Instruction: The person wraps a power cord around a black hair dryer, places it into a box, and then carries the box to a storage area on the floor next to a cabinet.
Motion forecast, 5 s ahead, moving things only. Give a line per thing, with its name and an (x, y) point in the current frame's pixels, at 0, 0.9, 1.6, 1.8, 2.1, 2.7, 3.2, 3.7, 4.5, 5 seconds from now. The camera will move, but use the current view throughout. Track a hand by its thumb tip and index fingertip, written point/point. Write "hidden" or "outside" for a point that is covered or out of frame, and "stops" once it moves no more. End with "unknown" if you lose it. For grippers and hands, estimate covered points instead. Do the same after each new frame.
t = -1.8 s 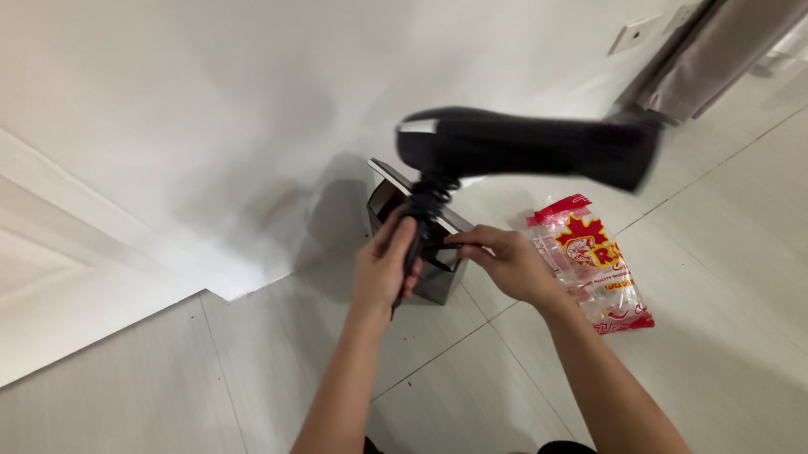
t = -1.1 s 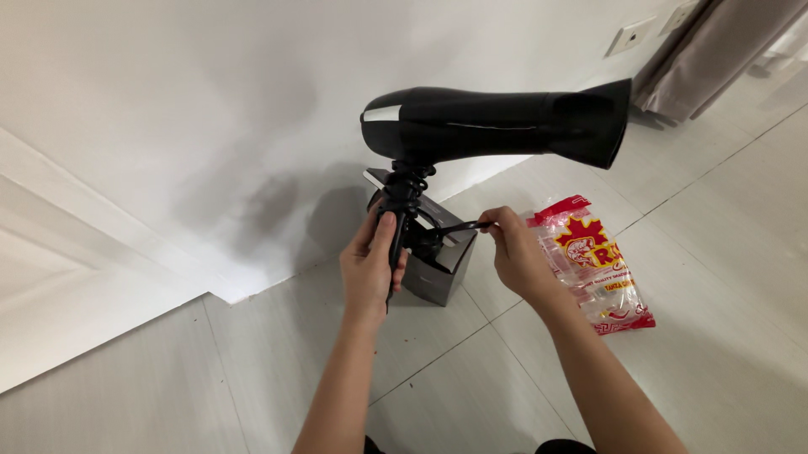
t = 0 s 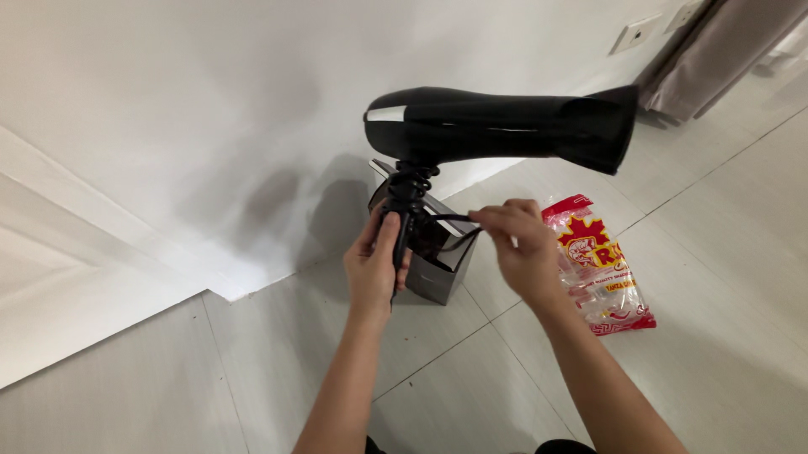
black hair dryer with cord: (452, 132) (430, 124) (463, 129) (461, 130) (482, 148) (518, 180) (511, 170) (529, 165) (466, 127) (467, 121)
left hand: (393, 214)/(396, 202) (374, 212)/(379, 204) (402, 215)/(404, 198) (404, 215)/(402, 198) (421, 223)/(413, 212) (471, 249)/(445, 225) (458, 257)/(461, 267) (453, 263)/(473, 273) (457, 246)/(460, 233) (440, 240)/(421, 213)
right hand: (489, 224)/(477, 215) (550, 198)/(551, 191) (436, 251)/(424, 242) (446, 238)/(438, 238) (474, 224)/(453, 225) (483, 216)/(481, 240) (489, 224)/(481, 223) (513, 231)/(490, 216) (483, 245)/(481, 212) (464, 248)/(466, 219)

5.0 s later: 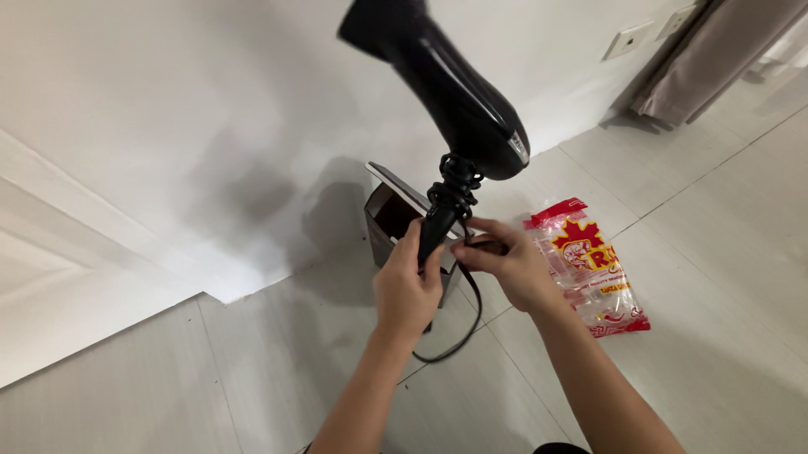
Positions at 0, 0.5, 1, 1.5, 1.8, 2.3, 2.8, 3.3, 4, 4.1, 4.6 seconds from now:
black hair dryer with cord: (467, 126) (539, 176) (565, 191) (540, 206) (527, 205) (501, 196) (486, 184) (488, 177) (509, 186) (509, 186) (522, 188)
left hand: (439, 244)/(421, 217) (428, 260)/(442, 220) (485, 266)/(460, 238) (446, 246)/(480, 293) (461, 246)/(473, 294) (449, 239)/(448, 289) (462, 254)/(442, 264) (460, 260)/(436, 234) (460, 284)/(450, 240) (471, 286)/(446, 246) (468, 263)/(480, 295)
right hand: (463, 252)/(465, 223) (481, 219)/(460, 242) (505, 224)/(484, 231) (499, 259)/(462, 238) (492, 256)/(461, 242) (477, 245)/(464, 249) (483, 246)/(462, 233) (480, 228)/(473, 241) (488, 238)/(489, 240) (490, 245)/(477, 233) (510, 256)/(465, 235)

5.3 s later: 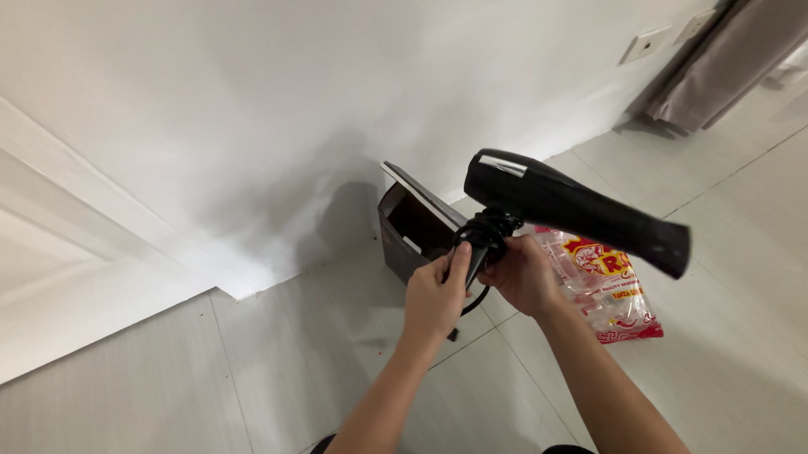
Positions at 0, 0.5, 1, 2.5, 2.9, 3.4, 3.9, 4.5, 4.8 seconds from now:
black hair dryer with cord: (540, 202) (511, 191) (528, 198) (513, 167) (502, 165) (464, 144) (517, 166) (523, 186) (560, 209)
left hand: (467, 243)/(473, 286) (472, 252)/(451, 230) (491, 267)/(475, 236) (490, 284)/(482, 256) (485, 275)/(468, 245) (455, 256)/(440, 249) (431, 258)/(434, 234) (428, 257)/(433, 229) (444, 261)/(450, 227)
right hand: (509, 237)/(488, 240) (498, 225)/(472, 237) (501, 229)/(483, 233) (511, 249)/(477, 222) (491, 253)/(473, 230) (489, 253)/(481, 256) (484, 243)/(478, 242) (487, 226)/(471, 255) (499, 223)/(481, 262)

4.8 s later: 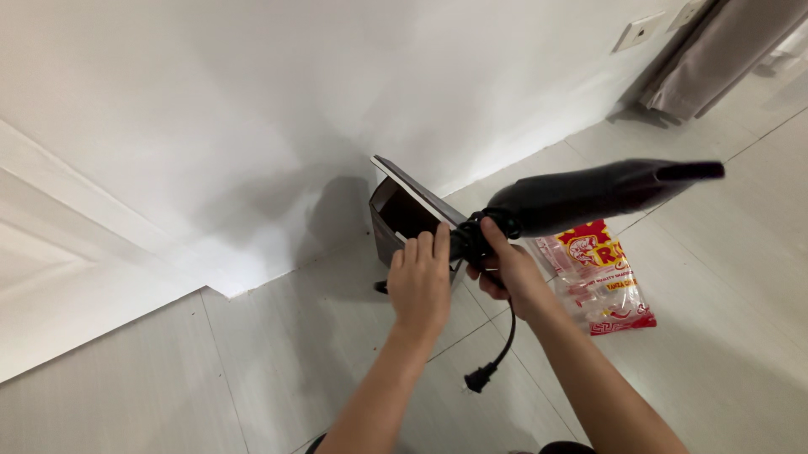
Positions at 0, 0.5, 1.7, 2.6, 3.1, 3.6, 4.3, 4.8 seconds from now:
black hair dryer with cord: (549, 204) (555, 212) (497, 189) (544, 179) (530, 167) (485, 199) (452, 192) (422, 186)
gray cardboard box: (409, 217) (409, 217) (409, 217) (409, 217) (409, 217) (420, 238) stops
left hand: (435, 258)/(441, 224) (482, 269)/(453, 249) (467, 258)/(460, 242) (477, 263)/(490, 238) (415, 248)/(414, 233) (433, 302)/(443, 269) (456, 278)/(431, 253) (461, 270)/(450, 266)
right hand: (490, 219)/(472, 258) (496, 234)/(483, 249) (493, 231)/(478, 239) (510, 216)/(505, 218) (523, 244)/(526, 227) (495, 273)/(505, 239) (478, 259)/(493, 220) (439, 234)/(462, 214)

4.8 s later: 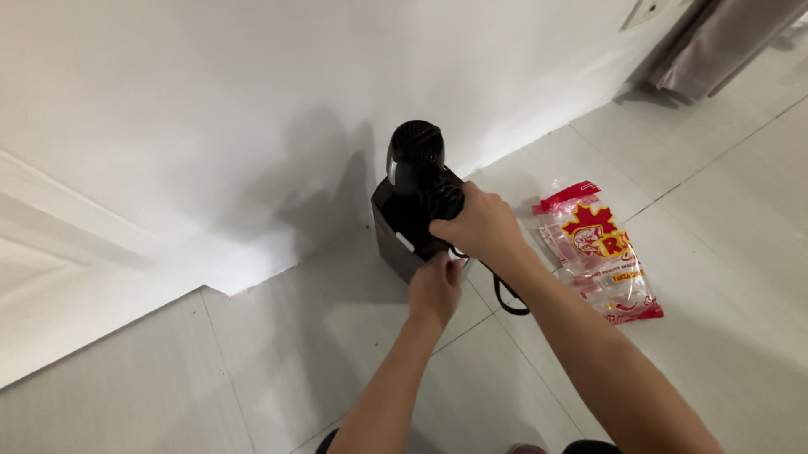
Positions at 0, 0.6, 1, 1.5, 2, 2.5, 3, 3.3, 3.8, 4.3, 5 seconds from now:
black hair dryer with cord: (420, 177) (419, 188) (414, 203) (412, 208) (415, 201) (413, 196) (408, 200) (411, 180) (426, 205) (437, 208) (453, 207)
gray cardboard box: (410, 237) (418, 228) (415, 232) (417, 236) (414, 233) (411, 229) (410, 229) (420, 234) (439, 251) (456, 254) (471, 274)
left hand: (462, 262)/(451, 258) (468, 276)/(463, 273) (471, 282)/(466, 274) (475, 280)/(468, 278) (476, 288)/(470, 282) (488, 300)/(461, 269) (462, 277)/(453, 271) (457, 272)/(450, 274) (473, 290)/(463, 288) (479, 300)/(463, 286) (456, 290)/(457, 289)
right hand: (439, 227)/(462, 205) (425, 228)/(447, 208) (423, 238)/(441, 213) (417, 237)/(431, 204) (417, 233)/(435, 198) (406, 222)/(430, 208) (431, 237)/(437, 194) (436, 213)/(433, 167) (456, 204)/(433, 187) (461, 188)/(444, 175) (482, 178)/(466, 185)

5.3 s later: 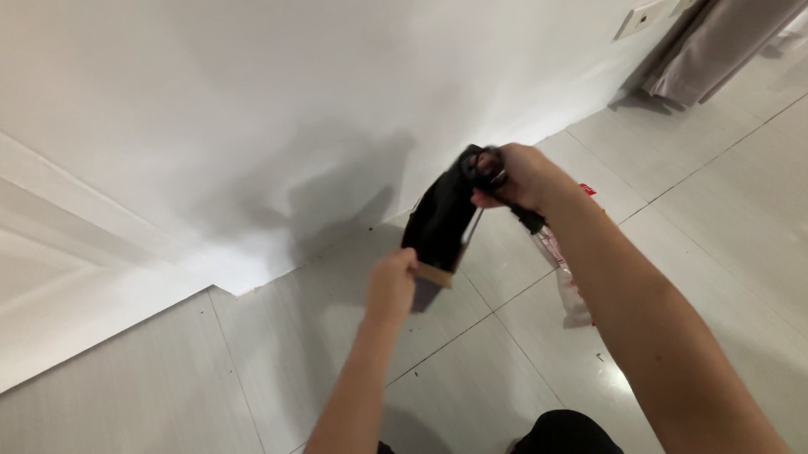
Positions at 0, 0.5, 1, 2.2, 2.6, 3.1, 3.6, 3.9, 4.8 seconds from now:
black hair dryer with cord: (451, 206) (442, 199) (439, 193) (443, 188) (443, 184) (442, 181) (449, 189) (454, 188) (443, 210)
gray cardboard box: (437, 257) (426, 248) (436, 232) (431, 227) (426, 233) (420, 233) (415, 235) (420, 238) (425, 239)
left hand: (406, 269)/(412, 264) (351, 259)/(361, 253) (417, 244)/(406, 231) (423, 270)/(435, 252) (430, 273)/(434, 261) (432, 274)/(436, 262) (425, 267)/(433, 258) (419, 264)/(425, 258) (403, 269)/(408, 257)
right hand: (488, 159)/(484, 165) (512, 131)/(501, 142) (506, 140)/(496, 145) (386, 179)/(391, 187) (393, 172)/(386, 179) (404, 207)/(413, 180) (423, 212)/(411, 185) (420, 218)/(405, 189) (420, 224)/(409, 202)

